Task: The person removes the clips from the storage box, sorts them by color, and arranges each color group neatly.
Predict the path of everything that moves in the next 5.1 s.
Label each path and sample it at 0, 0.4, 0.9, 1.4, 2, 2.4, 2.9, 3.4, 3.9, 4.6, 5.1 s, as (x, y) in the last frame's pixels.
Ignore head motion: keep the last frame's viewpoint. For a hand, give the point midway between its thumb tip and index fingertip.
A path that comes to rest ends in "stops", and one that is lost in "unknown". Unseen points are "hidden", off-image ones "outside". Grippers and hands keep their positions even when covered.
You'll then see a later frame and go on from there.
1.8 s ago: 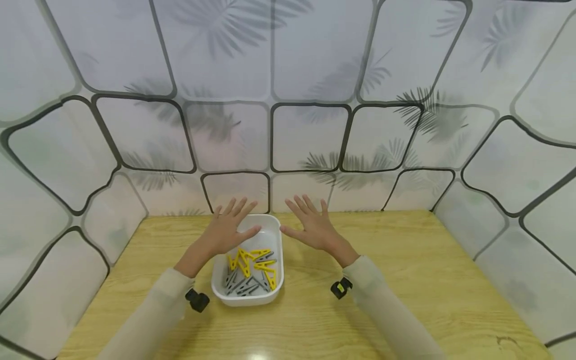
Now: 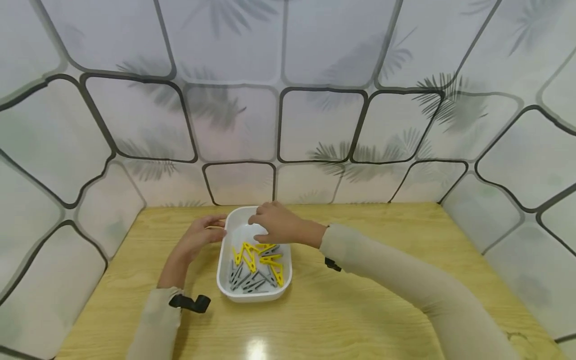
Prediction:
yellow clothespin: (251, 248) (251, 248) (251, 248) (248, 246) (246, 249) (245, 246) (248, 232) (279, 209) (305, 210) (304, 224) (304, 226)
right hand: (253, 232) (246, 243) (250, 251) (251, 253) (250, 251) (252, 246) (252, 235) (280, 214) (304, 214) (305, 231) (305, 233)

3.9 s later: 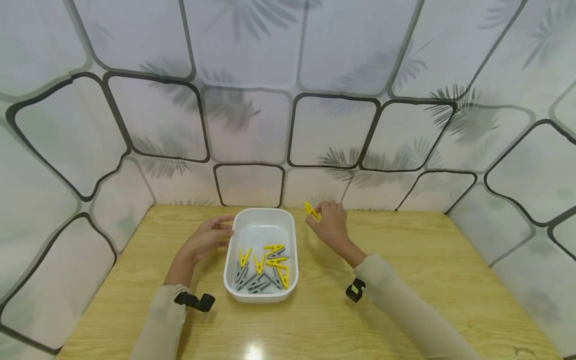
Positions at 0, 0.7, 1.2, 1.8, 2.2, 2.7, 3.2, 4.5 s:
yellow clothespin: (312, 212) (310, 226) stops
right hand: (312, 216) (311, 233) (312, 235) (312, 235) (312, 234) (311, 232) (310, 227) (259, 228)

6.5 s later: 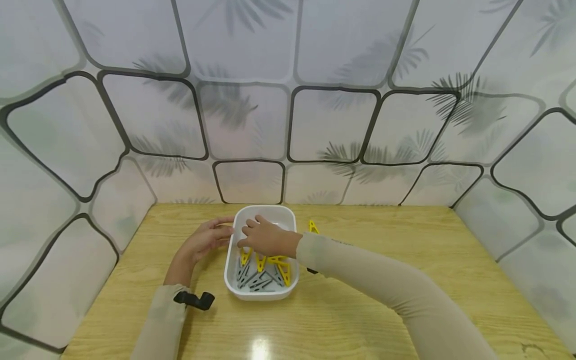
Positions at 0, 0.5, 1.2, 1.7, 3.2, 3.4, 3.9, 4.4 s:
yellow clothespin: (245, 257) (248, 255) (247, 254) (252, 251) (288, 208) (300, 202) (325, 205) (329, 216)
right hand: (247, 250) (251, 251) (253, 250) (257, 248) (295, 211) (307, 208) (327, 212) (330, 223)

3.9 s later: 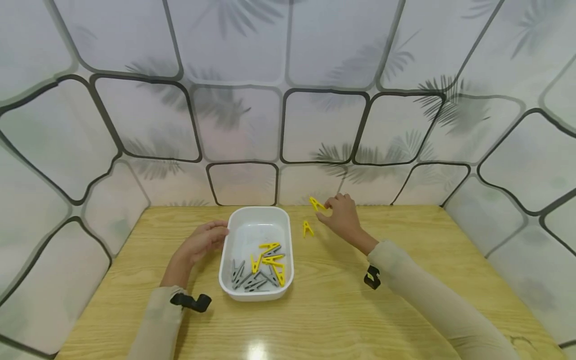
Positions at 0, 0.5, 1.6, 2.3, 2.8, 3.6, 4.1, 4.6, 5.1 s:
yellow clothespin: (318, 205) (323, 216) (319, 225) stops
right hand: (320, 212) (324, 223) (323, 234) (321, 236) (322, 237) (322, 233) (311, 215) (275, 213) (255, 245)

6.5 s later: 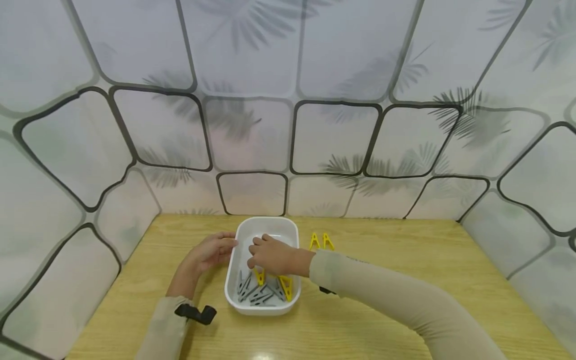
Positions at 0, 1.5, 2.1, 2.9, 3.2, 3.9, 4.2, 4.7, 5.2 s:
yellow clothespin: (261, 277) (269, 259) (279, 241) (323, 216) (332, 215) (342, 221) (341, 228) (340, 235) (339, 238)
right hand: (256, 269) (270, 251) (285, 240) (326, 222) (333, 222) (342, 227) (341, 234) (341, 244) (341, 246)

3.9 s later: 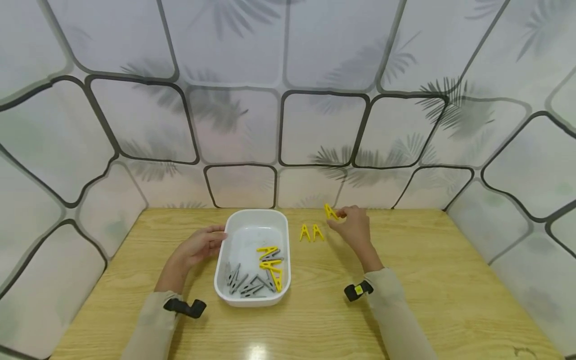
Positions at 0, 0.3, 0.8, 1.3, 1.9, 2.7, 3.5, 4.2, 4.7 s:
yellow clothespin: (331, 213) (330, 220) (329, 227) (328, 229) stops
right hand: (331, 219) (331, 226) (330, 236) (330, 238) (329, 240) (328, 237) (327, 224) (302, 215) (274, 239)

